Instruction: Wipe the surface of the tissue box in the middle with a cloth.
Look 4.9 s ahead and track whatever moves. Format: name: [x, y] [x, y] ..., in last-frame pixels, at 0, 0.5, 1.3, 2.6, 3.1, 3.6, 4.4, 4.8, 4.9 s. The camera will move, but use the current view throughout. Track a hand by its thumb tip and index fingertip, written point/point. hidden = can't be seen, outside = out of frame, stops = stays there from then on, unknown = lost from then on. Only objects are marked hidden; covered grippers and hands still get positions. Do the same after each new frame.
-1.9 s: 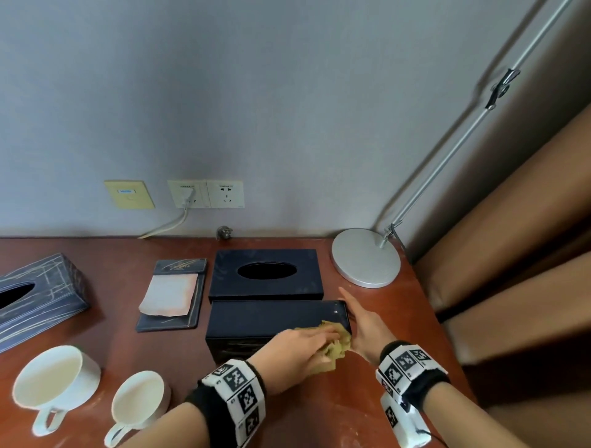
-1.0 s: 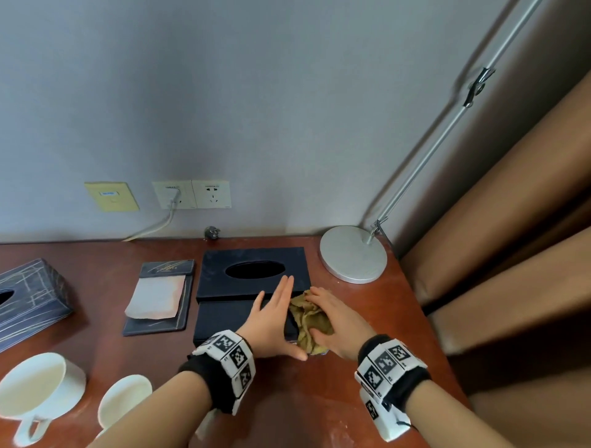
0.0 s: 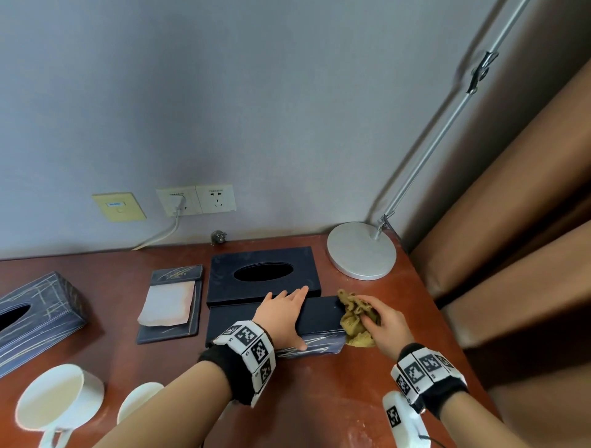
yellow cloth: [356, 319] [368, 321] [340, 284] [269, 274] [266, 286] [329, 279] [345, 290] [358, 309] [360, 308]
dark blue tissue box with yellow scribbles: [275, 326] [277, 331] [285, 300] [269, 307] [271, 312] [273, 302] [279, 301] stops
left hand: [307, 342]/[307, 281] [335, 338]/[336, 289] [261, 316]/[256, 263] [252, 306]/[245, 255] [269, 306]/[255, 229] [263, 309]/[260, 233] [303, 303]/[293, 243] [267, 302]/[249, 257] [265, 304]/[247, 262]
right hand: [363, 317]/[351, 298] [372, 317]/[367, 303] [338, 274]/[333, 267] [269, 286]/[253, 262] [264, 291]/[248, 274] [340, 271]/[308, 275] [347, 281]/[333, 263] [358, 300]/[349, 289] [357, 297]/[350, 287]

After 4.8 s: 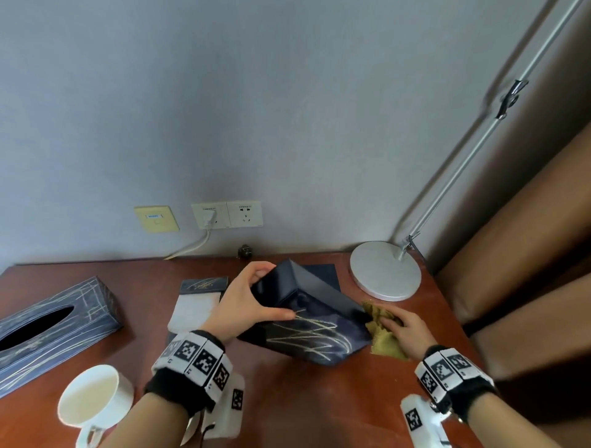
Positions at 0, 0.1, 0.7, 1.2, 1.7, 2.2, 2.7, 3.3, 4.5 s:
yellow cloth: [383, 331] [385, 330] [355, 325] [351, 330] [285, 318] [263, 334] [264, 343] [266, 355] [271, 347]
dark blue tissue box with yellow scribbles: [307, 316] [308, 320] [291, 329] [300, 359] [292, 353] [298, 350] stops
left hand: [296, 317]/[279, 271] [294, 319]/[276, 277] [251, 305]/[236, 287] [243, 317]/[247, 353] [234, 327]/[235, 321] [276, 335]/[275, 307] [274, 356]/[276, 322] [264, 326]/[271, 294] [271, 412]/[281, 354]
right hand: [383, 321]/[373, 309] [382, 318]/[375, 307] [350, 325]/[349, 300] [346, 326]/[341, 303] [289, 317]/[276, 288] [308, 317]/[303, 296] [334, 366]/[332, 312] stops

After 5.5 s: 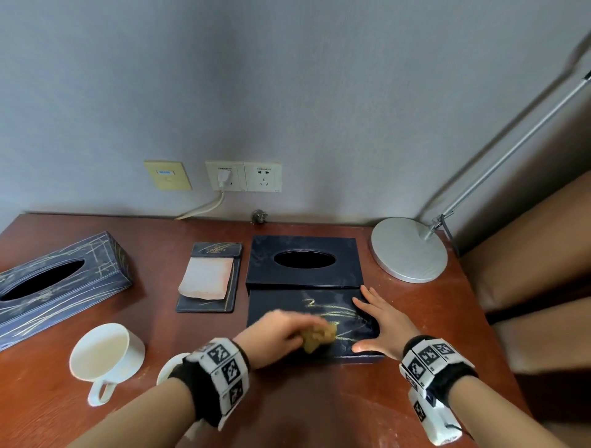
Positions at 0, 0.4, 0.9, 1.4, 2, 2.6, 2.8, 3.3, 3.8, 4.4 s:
yellow cloth: [318, 335] [327, 327] [341, 305] [370, 313] [360, 332] [373, 315] [370, 309] [394, 321] [393, 352] [384, 355]
left hand: [300, 334]/[328, 318] [321, 342]/[345, 323] [341, 319]/[358, 291] [360, 321]/[377, 279] [314, 317]/[291, 269] [267, 303]/[250, 304] [268, 304]/[253, 307] [253, 318]/[238, 309] [248, 359]/[249, 300] [246, 355]/[249, 323]
right hand: [349, 344]/[351, 291] [363, 362]/[364, 278] [364, 363]/[364, 279] [395, 303]/[394, 273] [356, 337]/[354, 305] [359, 300]/[361, 304] [354, 297]/[362, 301] [372, 313]/[383, 305] [371, 355]/[382, 348] [369, 352]/[378, 339]

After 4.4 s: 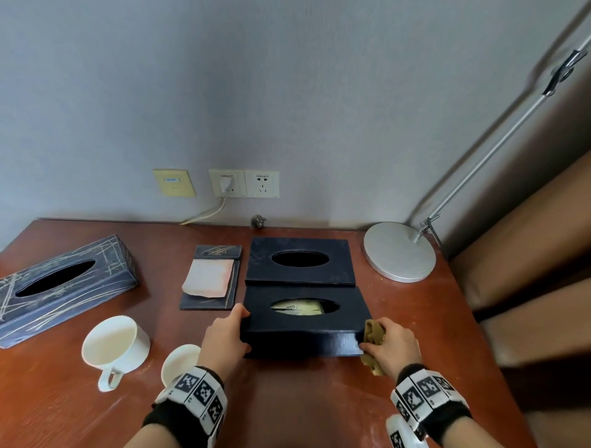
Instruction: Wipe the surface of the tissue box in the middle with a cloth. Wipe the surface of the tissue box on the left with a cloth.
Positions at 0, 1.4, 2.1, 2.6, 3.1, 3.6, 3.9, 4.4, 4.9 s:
yellow cloth: [373, 345] [204, 271] [122, 254] [77, 247] [9, 261] [40, 258] [44, 259] [27, 258] [23, 259]
dark blue tissue box with yellow scribbles: [306, 320] [348, 318] stops
dark blue tissue box with crisscross lines: [62, 287] [62, 287] [73, 283] [81, 269] [71, 263] [95, 267] [93, 269] [86, 270] [82, 268]
left hand: [245, 346]/[248, 316] [64, 264]/[70, 260] [31, 319]/[1, 282] [26, 301]/[12, 249] outside [36, 265]/[49, 248] [37, 276]/[50, 261] [14, 266]/[27, 240] [17, 260]/[28, 237]
right hand: [359, 342]/[368, 330] [189, 277]/[202, 270] [108, 259]/[122, 243] [63, 252]/[72, 235] outside/[10, 240] [91, 278]/[102, 230] [93, 277]/[99, 229] [87, 283]/[100, 232] [88, 284]/[101, 231]

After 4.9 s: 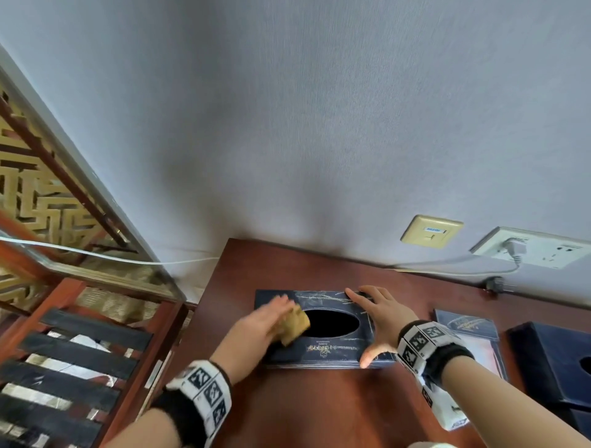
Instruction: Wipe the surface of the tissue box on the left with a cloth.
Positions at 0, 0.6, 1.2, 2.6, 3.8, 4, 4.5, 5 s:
yellow cloth: [292, 323] [324, 303] [303, 302] [379, 311] [337, 331] [397, 323] [394, 324] [386, 295]
dark blue tissue box with crisscross lines: [323, 328] [324, 328] [320, 328] [327, 324] [334, 312] [332, 311] [318, 301] [328, 315]
left hand: [286, 324]/[291, 292] [318, 302]/[331, 275] [316, 341]/[298, 266] [279, 355]/[290, 281] [288, 344]/[297, 274] [290, 347]/[297, 275] [281, 327]/[254, 283] [271, 321]/[264, 270]
right hand: [359, 365]/[345, 285] [360, 365]/[346, 286] [300, 314]/[297, 282] [388, 310]/[370, 305] [344, 349]/[330, 347] [403, 345]/[379, 324] [383, 320]/[385, 314] [384, 295]/[381, 288]

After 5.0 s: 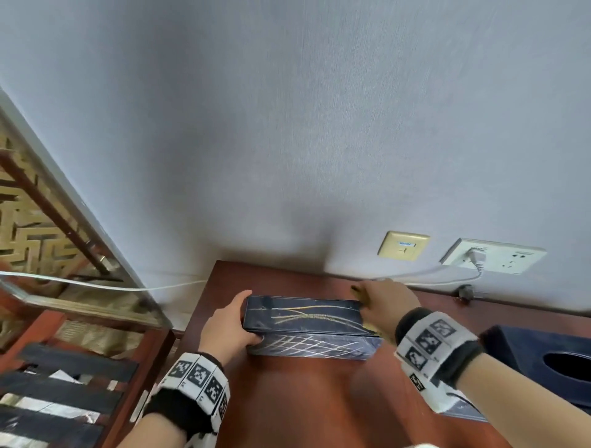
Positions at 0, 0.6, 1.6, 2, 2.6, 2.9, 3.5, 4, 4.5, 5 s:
yellow cloth: [364, 305] [269, 309] [274, 298] [327, 298] [346, 318] [355, 326] [352, 318] [380, 322] [385, 319] [431, 295]
dark blue tissue box with crisscross lines: [312, 327] [311, 330] [321, 328] [314, 327] [310, 325] [312, 326] [309, 324] [315, 325] [313, 323] [362, 308]
left hand: [259, 337]/[251, 288] [282, 299]/[275, 269] [277, 318]/[286, 289] [304, 309]/[329, 290] [348, 351]/[365, 326] [360, 347]/[351, 276] [273, 349]/[244, 284] [279, 336]/[277, 292] [353, 337]/[346, 285] [351, 322]/[343, 272]
right hand: [362, 305]/[360, 299] [280, 334]/[278, 276] [369, 337]/[356, 293] [370, 341]/[361, 276] [370, 342]/[364, 278] [377, 321]/[367, 285] [351, 334]/[340, 290] [383, 342]/[375, 295] [386, 337]/[374, 294] [426, 306]/[419, 275]

